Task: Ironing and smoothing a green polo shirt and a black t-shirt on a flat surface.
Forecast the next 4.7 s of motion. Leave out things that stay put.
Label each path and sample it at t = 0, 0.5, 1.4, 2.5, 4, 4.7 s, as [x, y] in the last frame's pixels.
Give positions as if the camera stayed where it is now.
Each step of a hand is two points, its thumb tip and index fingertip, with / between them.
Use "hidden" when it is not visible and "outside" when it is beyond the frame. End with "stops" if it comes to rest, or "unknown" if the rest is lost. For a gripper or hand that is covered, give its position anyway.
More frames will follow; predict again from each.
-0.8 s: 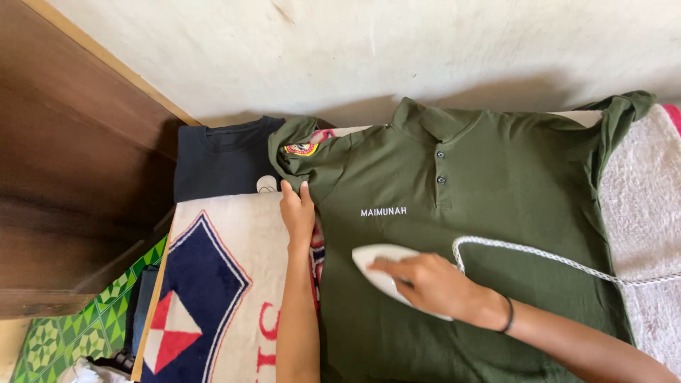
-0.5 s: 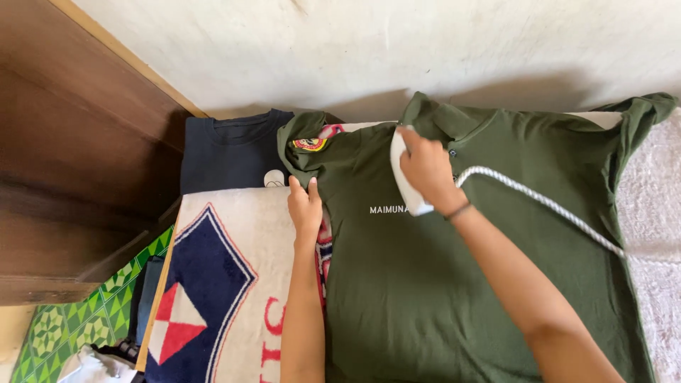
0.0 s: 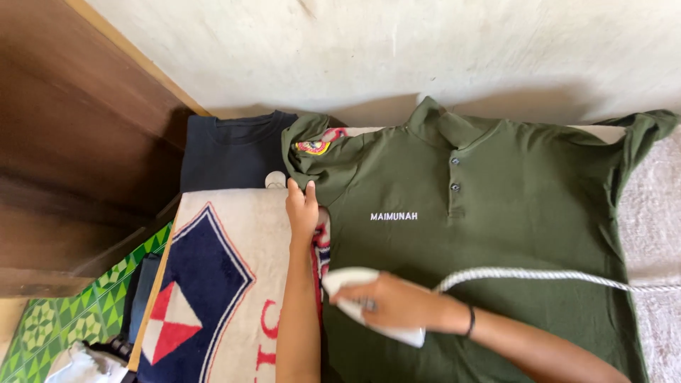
white electric iron: [372, 306] [382, 239] [365, 217] [392, 213] [420, 216] [514, 299]
left hand: [310, 182]/[302, 186] [311, 184]/[305, 183] [309, 177]/[308, 168] [307, 174]/[285, 165] [353, 142]/[350, 141] [362, 149]/[351, 142]
right hand: [364, 304]/[334, 291] [372, 237]/[344, 220] [344, 217]/[343, 179] [373, 202]/[374, 169] [410, 221]/[397, 187] [533, 316]/[484, 277]

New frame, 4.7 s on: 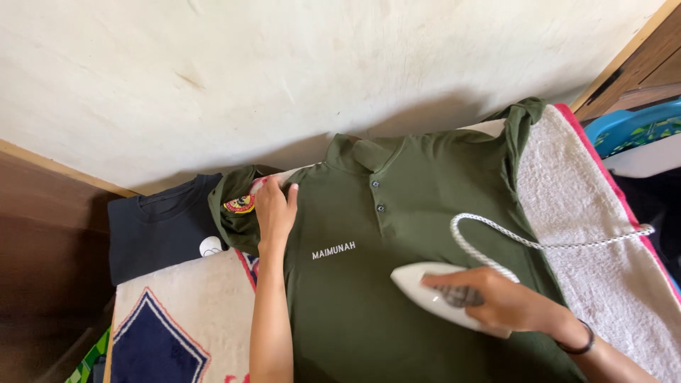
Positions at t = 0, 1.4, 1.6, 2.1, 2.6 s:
white electric iron: [449, 298] [585, 167] [596, 168] stops
green polo shirt: [410, 250] [440, 272] [434, 274] [424, 283] [426, 287]
left hand: [292, 184]/[280, 180] [443, 302]/[400, 254] [450, 312]/[415, 274] [389, 283]/[392, 280] [408, 299]/[404, 287]
right hand: [471, 309]/[422, 283] [557, 213]/[602, 188] [504, 270]/[528, 228] [461, 277]/[460, 240] [487, 259]/[471, 243]

